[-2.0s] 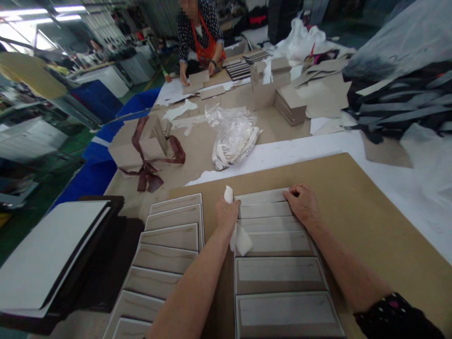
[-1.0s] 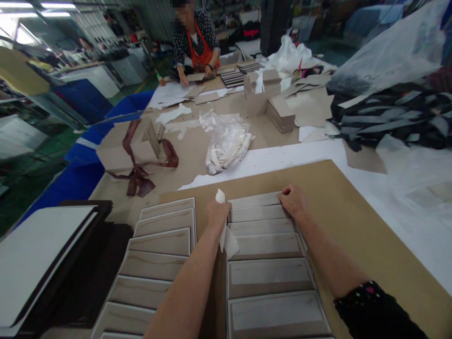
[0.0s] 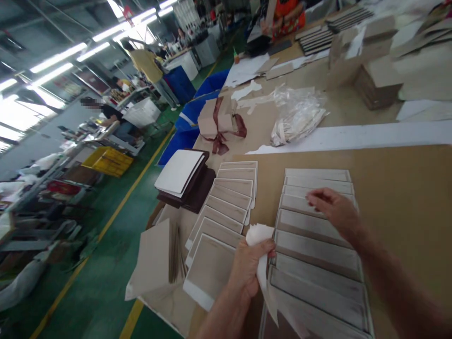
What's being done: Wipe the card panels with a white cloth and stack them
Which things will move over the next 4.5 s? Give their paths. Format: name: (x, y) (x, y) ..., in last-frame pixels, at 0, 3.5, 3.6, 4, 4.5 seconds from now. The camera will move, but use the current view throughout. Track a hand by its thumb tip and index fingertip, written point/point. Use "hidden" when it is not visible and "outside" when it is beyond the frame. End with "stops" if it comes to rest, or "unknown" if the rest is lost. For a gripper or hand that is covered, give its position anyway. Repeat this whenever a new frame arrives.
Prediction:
bunch of white cloth strips: (262, 256) hidden (92, 290) (70, 296) (120, 303)
white cloth strip: hidden (145, 275) (140, 287) (111, 282) (127, 304)
right hand: (311, 197)/(312, 198) (155, 266)/(161, 270) (145, 275)/(159, 274) (107, 278)/(125, 279) (128, 301)/(136, 302)

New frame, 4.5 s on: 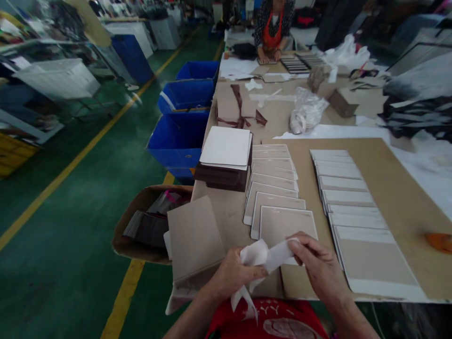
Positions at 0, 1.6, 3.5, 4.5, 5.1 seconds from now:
bunch of white cloth strips: (249, 269) hidden hidden (262, 224) (256, 211)
white cloth strip: (280, 254) (288, 214) (283, 213) stops
right hand: (291, 244)/(288, 248) (313, 214)/(312, 219) (315, 212)/(317, 211) (308, 200)/(306, 203) (303, 203)/(304, 208)

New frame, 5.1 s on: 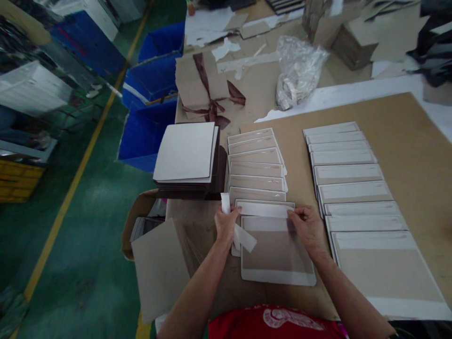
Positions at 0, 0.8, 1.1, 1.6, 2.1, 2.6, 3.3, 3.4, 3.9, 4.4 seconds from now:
bunch of white cloth strips: (234, 226) (236, 229) (237, 229) (236, 232) (233, 239) (249, 244) (231, 218) stops
white cloth strip: hidden hidden hidden hidden hidden (262, 219) (255, 195) (253, 193) (251, 190) (251, 189)
left hand: (240, 208)/(233, 206) (239, 206)/(234, 207) (239, 206)/(234, 207) (240, 205)/(234, 206) (234, 214)/(234, 218) (260, 224)/(253, 221) (237, 199)/(232, 199) (236, 196)/(231, 197) (235, 194)/(230, 192) (236, 194)/(231, 193)
right hand: (290, 211)/(293, 214) (289, 209)/(291, 214) (289, 207)/(292, 214) (288, 206)/(293, 210) (283, 210)/(283, 208) (264, 213)/(265, 217) (279, 199)/(282, 203) stops

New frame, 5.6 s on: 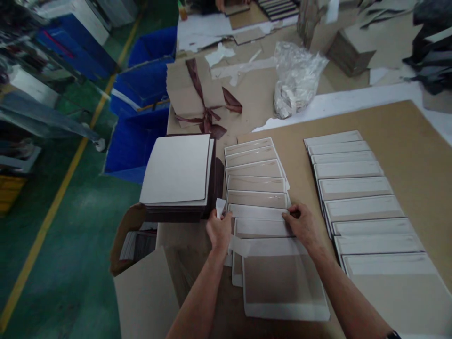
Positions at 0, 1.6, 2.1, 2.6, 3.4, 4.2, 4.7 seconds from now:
bunch of white cloth strips: (232, 237) (249, 268) (235, 248) (232, 232) (237, 228) stops
white cloth strip: hidden (263, 229) (263, 213) (260, 206) (255, 199) stops
left hand: (229, 213)/(225, 213) (266, 233)/(262, 234) (243, 218)/(238, 219) (236, 206)/(230, 207) (229, 197)/(226, 195) stops
right hand: (286, 213)/(290, 212) (274, 227)/(276, 232) (289, 208)/(290, 209) (287, 205)/(289, 204) (280, 198)/(283, 200) (280, 198)/(283, 198) (280, 197)/(284, 196)

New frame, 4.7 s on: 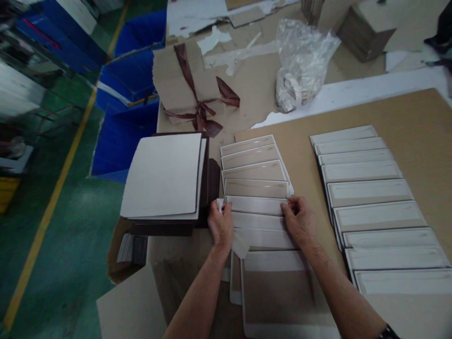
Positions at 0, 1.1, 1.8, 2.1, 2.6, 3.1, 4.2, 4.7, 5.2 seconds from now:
bunch of white cloth strips: (238, 240) (257, 264) (240, 257) (240, 240) (237, 218) (238, 215) stops
white cloth strip: hidden (254, 225) (269, 206) (262, 201) (257, 190) (256, 188) stops
left hand: (229, 203)/(225, 204) (269, 226)/(263, 227) (251, 217)/(249, 221) (239, 202)/(237, 208) (230, 187)/(229, 189) (229, 186)/(229, 189) (229, 185)/(229, 188) (229, 185)/(228, 188) (224, 186)/(222, 184)
right hand: (283, 204)/(288, 202) (266, 219)/(266, 223) (295, 195)/(294, 198) (291, 195)/(293, 201) (284, 188)/(285, 193) (281, 187)/(283, 191) (280, 186)/(283, 189) (280, 186)/(285, 186) (286, 185)/(289, 184)

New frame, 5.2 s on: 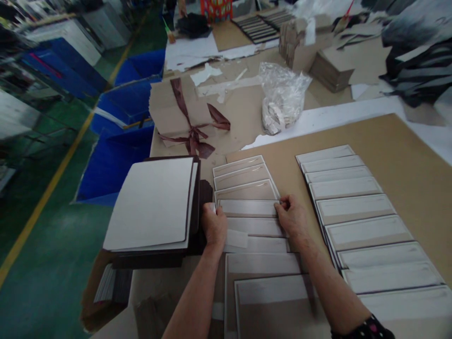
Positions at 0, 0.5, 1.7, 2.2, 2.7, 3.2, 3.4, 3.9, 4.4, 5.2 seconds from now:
bunch of white cloth strips: (232, 236) (242, 268) (250, 296) (240, 281) (231, 247) (229, 237) stops
white cloth strip: hidden hidden (261, 253) (264, 239) (258, 209) (248, 197) (245, 196) (242, 193) stops
left hand: (218, 208)/(216, 205) (243, 233)/(245, 238) (263, 255)/(265, 264) (253, 240)/(251, 245) (235, 216)/(228, 215) (223, 201)/(221, 200) (220, 198)/(216, 198) stops
right hand: (278, 204)/(281, 203) (266, 234)/(264, 229) (268, 243)/(269, 248) (276, 227)/(279, 235) (283, 200)/(285, 202) (273, 189)/(275, 193) (268, 187)/(270, 192) (263, 184)/(267, 189) (263, 184)/(267, 188) (264, 185)/(269, 183)

